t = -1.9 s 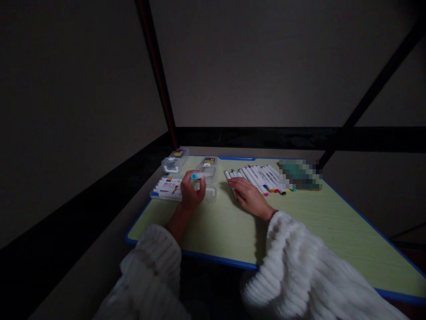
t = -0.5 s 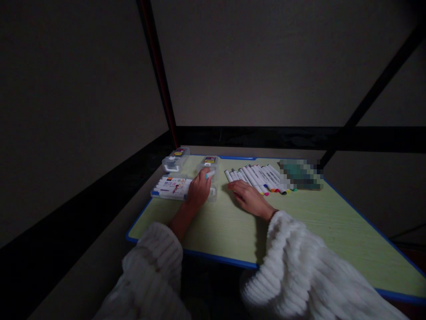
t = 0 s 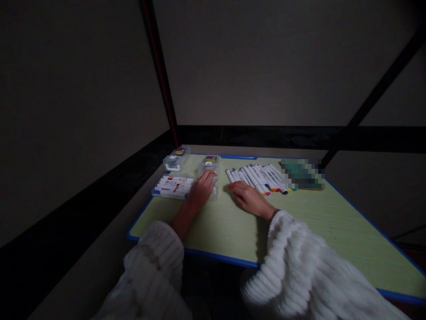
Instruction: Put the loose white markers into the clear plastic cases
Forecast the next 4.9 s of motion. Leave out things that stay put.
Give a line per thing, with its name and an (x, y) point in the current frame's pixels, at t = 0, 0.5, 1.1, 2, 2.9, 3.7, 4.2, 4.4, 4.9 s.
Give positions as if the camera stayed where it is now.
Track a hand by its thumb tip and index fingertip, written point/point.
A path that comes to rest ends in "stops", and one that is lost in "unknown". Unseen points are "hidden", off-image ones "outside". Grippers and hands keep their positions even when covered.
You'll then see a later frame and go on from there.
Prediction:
left hand: (215, 180)/(218, 177) (218, 182)/(220, 179) (216, 183)/(219, 176) (217, 183)/(218, 177) (215, 183)/(221, 183) (225, 193)/(230, 196) stops
right hand: (236, 195)/(226, 192) (234, 196)/(225, 195) (233, 197)/(225, 196) (233, 197)/(225, 196) (237, 192)/(232, 191) (237, 191)/(236, 190) (236, 193)/(234, 189) (237, 194)/(233, 189) (234, 196)/(232, 195)

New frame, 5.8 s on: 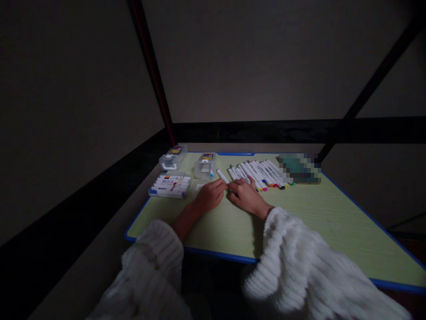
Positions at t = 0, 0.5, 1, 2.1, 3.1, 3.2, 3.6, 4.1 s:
white marker with purple cap: (224, 179) (225, 184) (227, 184) (228, 183) (229, 183) (230, 182) (233, 176) (235, 175)
left hand: (222, 190)/(227, 193) (221, 191)/(229, 191) (224, 191)/(229, 192) (224, 191)/(230, 191) (223, 191)/(231, 188) (223, 190)/(232, 187) (220, 187)/(229, 177) (219, 189)/(229, 176)
right hand: (232, 193)/(229, 192) (232, 189)/(229, 189) (230, 187)/(227, 186) (230, 186)/(227, 184) (231, 185)/(226, 182) (232, 185)/(226, 182) (236, 181)/(231, 177) (238, 180)/(234, 177)

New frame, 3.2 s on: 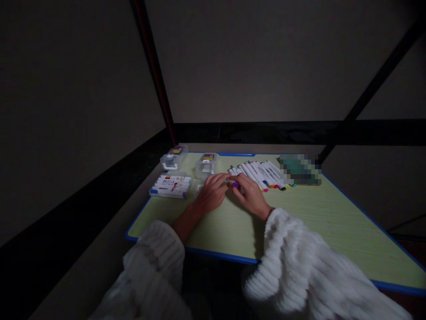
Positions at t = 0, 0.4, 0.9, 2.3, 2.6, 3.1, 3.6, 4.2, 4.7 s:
white marker with purple cap: (230, 182) (234, 177) (236, 176) (240, 174) (233, 177) (234, 180) (235, 179) (242, 184) (235, 185)
left hand: (224, 191)/(232, 187) (221, 187)/(230, 177) (220, 189)/(229, 177) (217, 179)/(222, 172) (211, 180)/(216, 176) (213, 188)/(216, 183) (215, 188)/(220, 182) (218, 191)/(226, 194) (226, 204)/(224, 209)
right hand: (233, 186)/(227, 183) (237, 182)/(232, 178) (238, 181)/(235, 178) (247, 174)/(246, 172) (238, 177)/(240, 175) (238, 176)/(234, 178) (238, 176)/(234, 177) (225, 190)/(224, 189) (224, 191)/(220, 198)

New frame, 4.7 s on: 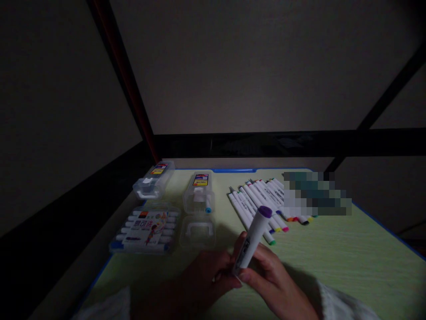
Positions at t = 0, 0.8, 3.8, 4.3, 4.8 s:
white marker with purple cap: (252, 240) (224, 242) hidden (203, 220) (204, 214)
left hand: (239, 279)/(236, 283) (225, 253)/(222, 245) unknown
right hand: (239, 272)/(230, 272) (236, 265)/(235, 279) (242, 229)/(246, 240) (240, 230)/(244, 241) (239, 231)/(243, 242)

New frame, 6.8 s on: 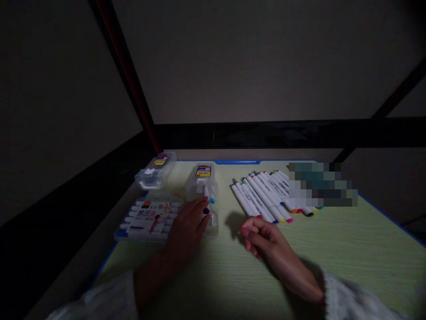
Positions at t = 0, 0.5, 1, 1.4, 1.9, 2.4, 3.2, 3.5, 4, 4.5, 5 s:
left hand: (207, 213)/(211, 202) (207, 214)/(213, 202) (207, 215)/(212, 200) (208, 216)/(209, 194) (211, 218)/(207, 193) (209, 217)/(210, 196) (216, 241)/(227, 245) (222, 247)/(229, 253) (229, 255)/(232, 264) (229, 254)/(231, 263) (229, 255)/(229, 263)
right hand: (237, 229)/(243, 238) (238, 229)/(243, 238) (238, 230)/(243, 239) (237, 230)/(243, 239) (237, 231)/(242, 239) (237, 231)/(243, 239) (257, 216)/(251, 198) (255, 217)/(255, 198) (249, 225)/(243, 209) (252, 226)/(244, 212) (254, 230)/(244, 214)

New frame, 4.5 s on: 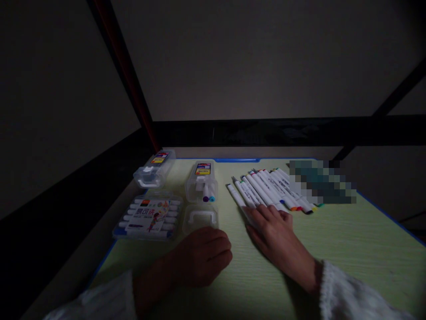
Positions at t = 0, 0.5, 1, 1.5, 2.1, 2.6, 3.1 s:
white marker with dark cap: (241, 204) (243, 204) (236, 201) (231, 207) (225, 216) (224, 222) (220, 224)
left hand: (228, 253)/(230, 262) (229, 254)/(228, 261) (227, 249)/(229, 255) (215, 232)/(228, 214) (214, 227)/(219, 201) (206, 220)/(193, 189) (199, 217)/(189, 194)
right hand: (252, 224)/(244, 210) (253, 229)/(243, 212) (250, 226)/(241, 212) (248, 235)/(239, 219) (247, 246)/(234, 230) (246, 251)/(230, 230) (245, 249)/(231, 234)

